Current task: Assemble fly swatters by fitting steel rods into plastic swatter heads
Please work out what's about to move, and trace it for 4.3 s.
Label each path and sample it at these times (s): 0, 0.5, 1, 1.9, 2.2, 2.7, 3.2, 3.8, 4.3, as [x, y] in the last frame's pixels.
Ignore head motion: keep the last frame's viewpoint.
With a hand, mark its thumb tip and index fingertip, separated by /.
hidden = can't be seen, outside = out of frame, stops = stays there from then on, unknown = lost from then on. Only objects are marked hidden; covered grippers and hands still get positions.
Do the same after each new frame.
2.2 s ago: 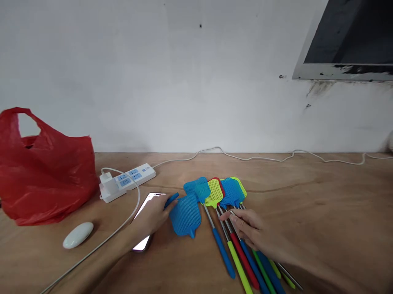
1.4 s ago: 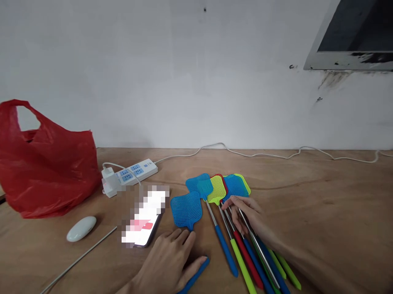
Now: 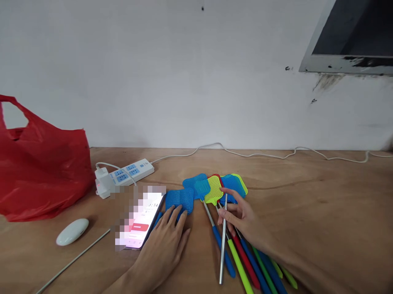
steel telescopic rod: [223, 239] [191, 241] [182, 240] [181, 249] [189, 247] [194, 249] stops
blue mesh swatter head: [196, 186] [196, 186] [196, 186] [206, 180] [213, 173] [212, 172] [223, 174] [249, 178] [248, 182]
blue handle grip: [223, 251] [223, 251] [224, 253] [238, 259] [238, 251] [262, 250] [279, 263] [213, 249] [191, 228]
steel telescopic rod: [209, 214] [209, 214] [209, 214] [219, 208] [223, 205] [235, 204] [249, 216] [233, 211] [218, 207]
left hand: [187, 229]/[188, 213] [184, 223]/[187, 208] [185, 227]/[193, 209] [174, 235]/[197, 221] [183, 232]/[200, 219] [187, 233]/[200, 218] [189, 232]/[202, 220] [192, 229]/[202, 227] [193, 232]/[196, 234]
right hand: [218, 207]/[218, 192] [220, 210]/[216, 212] [216, 235]/[211, 232] [226, 225]/[221, 229] [226, 225]/[226, 225] [233, 208]/[226, 196] [237, 195]/[235, 207] [240, 194]/[237, 198] [234, 210]/[221, 205]

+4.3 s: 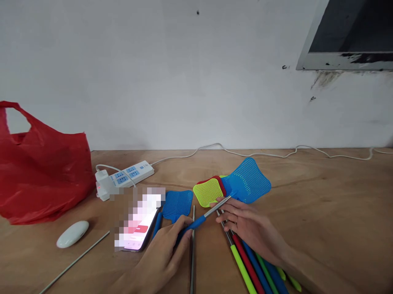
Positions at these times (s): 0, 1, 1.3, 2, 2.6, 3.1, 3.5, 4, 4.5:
blue mesh swatter head: [247, 181] [264, 212] [285, 204] [273, 215] [259, 214] [259, 208] [260, 211] [252, 217] [261, 216]
blue handle grip: [189, 229] [183, 235] [181, 235] [176, 234] [168, 236] [172, 232] [173, 231] [182, 236] [188, 246]
steel telescopic rod: [217, 207] [211, 232] [207, 226] [209, 232] [206, 226] [208, 222] [209, 221] [210, 228] [212, 239]
left hand: [192, 233]/[195, 235] [197, 235]/[192, 243] [172, 232]/[168, 235] [186, 238]/[182, 243] [173, 240]/[174, 238] [179, 234]/[177, 238] [178, 234]/[176, 236] [188, 237]/[187, 237] [193, 248]/[190, 255]
right hand: [232, 209]/[220, 205] [225, 234]/[229, 233] [248, 224]/[252, 229] [230, 231]/[234, 233] [254, 198]/[253, 197] [252, 192]/[253, 186] [250, 187]/[248, 185] [244, 194]/[243, 189] [222, 235]/[223, 242]

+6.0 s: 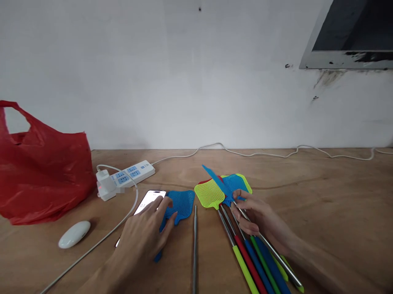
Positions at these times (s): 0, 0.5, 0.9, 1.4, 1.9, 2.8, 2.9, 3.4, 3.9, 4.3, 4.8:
blue mesh swatter head: [217, 181] [203, 212] [202, 217] [198, 207] [181, 198] [182, 201] stops
blue handle grip: [160, 241] [163, 222] stops
steel telescopic rod: [267, 243] [275, 262] [272, 263] [259, 248] [269, 251] [244, 240] [236, 240] [207, 249] [197, 251] [202, 251] [203, 250]
left hand: [172, 210]/[170, 209] [187, 216]/[186, 219] [191, 217]/[182, 228] [185, 199]/[178, 212] [171, 184]/[163, 198] [189, 218]/[193, 209] [186, 218]/[193, 208] [187, 226]/[196, 213] [187, 239]/[208, 231] [191, 242]/[210, 229] [192, 240]/[211, 226]
right hand: [235, 203]/[236, 201] [226, 229]/[223, 231] [225, 233]/[239, 250] [224, 229]/[210, 231] [230, 208]/[220, 215] [232, 193]/[227, 201] [228, 198]/[224, 197] [225, 215]/[222, 218] [231, 213]/[227, 218] [229, 226]/[230, 228] [229, 228]/[234, 229]

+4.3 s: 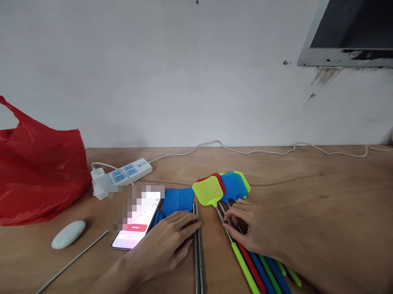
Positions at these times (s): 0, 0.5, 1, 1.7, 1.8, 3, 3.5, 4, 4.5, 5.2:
steel telescopic rod: [196, 248] [196, 248] [199, 237] stops
steel telescopic rod: [200, 248] [201, 247] [203, 237] stops
lime mesh swatter head: [244, 181] [244, 181] [251, 182] [250, 181] [250, 181] [227, 164] [245, 170] [266, 177] [269, 196] [259, 192]
lime handle grip: [294, 277] [294, 277] [296, 277] [291, 266] [291, 266] [277, 240] [238, 247] [201, 229] [199, 237] [195, 231]
steel telescopic rod: hidden hidden hidden hidden hidden [248, 197] [242, 202] [230, 205] [228, 217] [223, 212]
left hand: [189, 240]/[208, 226] [190, 238]/[209, 224] [191, 232]/[211, 216] [192, 236]/[210, 219] [192, 236]/[210, 219] [192, 236]/[210, 218] [194, 235]/[210, 221] [205, 237]/[204, 233] [203, 241]/[199, 248] [199, 234]/[197, 239]
right hand: [227, 223]/[228, 225] [227, 225]/[233, 226] [230, 211]/[234, 216] [238, 201]/[241, 208] [244, 198]/[245, 202] [241, 187]/[243, 181] [242, 188]/[241, 194] [241, 198]/[236, 198] [240, 194]/[226, 202] [247, 189]/[242, 194]

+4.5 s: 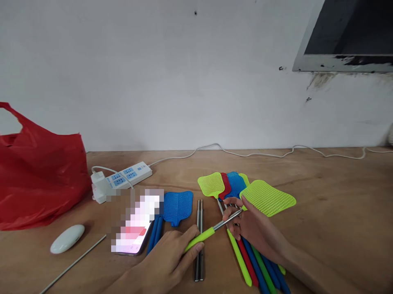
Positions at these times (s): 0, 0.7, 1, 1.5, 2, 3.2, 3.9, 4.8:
lime mesh swatter head: [267, 198] [257, 195] [256, 195] [267, 201] [284, 198] [274, 198] [270, 178] [206, 200]
lime handle grip: [198, 240] [194, 234] [191, 236] [184, 250] [183, 245] [204, 238] [164, 233] [163, 240]
steel telescopic rod: [227, 220] [222, 215] [219, 216] [219, 229] [225, 225] [228, 221] [233, 225] [273, 257]
left hand: [202, 245]/[199, 252] [198, 238]/[196, 243] [200, 236]/[198, 241] [200, 247]/[195, 257] [196, 245]/[194, 251] [211, 237]/[206, 251] [169, 219]/[158, 231] [181, 211]/[180, 185]
right hand: [238, 196]/[225, 205] [245, 192]/[240, 197] [241, 195]/[236, 198] [250, 200]/[248, 204] unknown

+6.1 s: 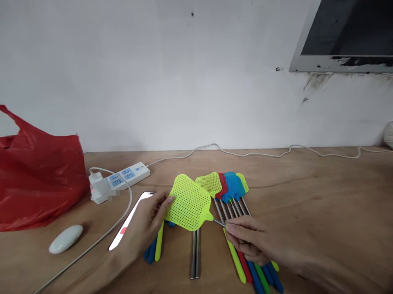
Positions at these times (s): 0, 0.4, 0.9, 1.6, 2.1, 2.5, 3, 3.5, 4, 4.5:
lime mesh swatter head: [188, 203] [183, 205] [190, 201] [186, 214] [183, 207] [180, 199] [180, 202] stops
steel telescopic rod: [246, 238] [244, 229] [269, 238] [253, 238] [255, 232] [259, 240] [250, 239] [241, 222] [225, 219] [222, 228]
left hand: [177, 197]/[176, 205] [175, 202]/[171, 210] [183, 196]/[183, 203] [179, 197]/[176, 212] [178, 193]/[183, 198] [173, 186]/[173, 199] [179, 195]/[180, 192] [183, 229]/[190, 214] [181, 229]/[187, 216] [186, 255]/[199, 240]
right hand: [223, 222]/[238, 246] [227, 228]/[232, 239] [226, 222]/[220, 223] [220, 190]/[217, 206] [237, 179]/[231, 204] [241, 187]/[237, 184] [234, 189]/[232, 192] [248, 184]/[249, 185] [229, 193]/[221, 205] [213, 206]/[218, 182]

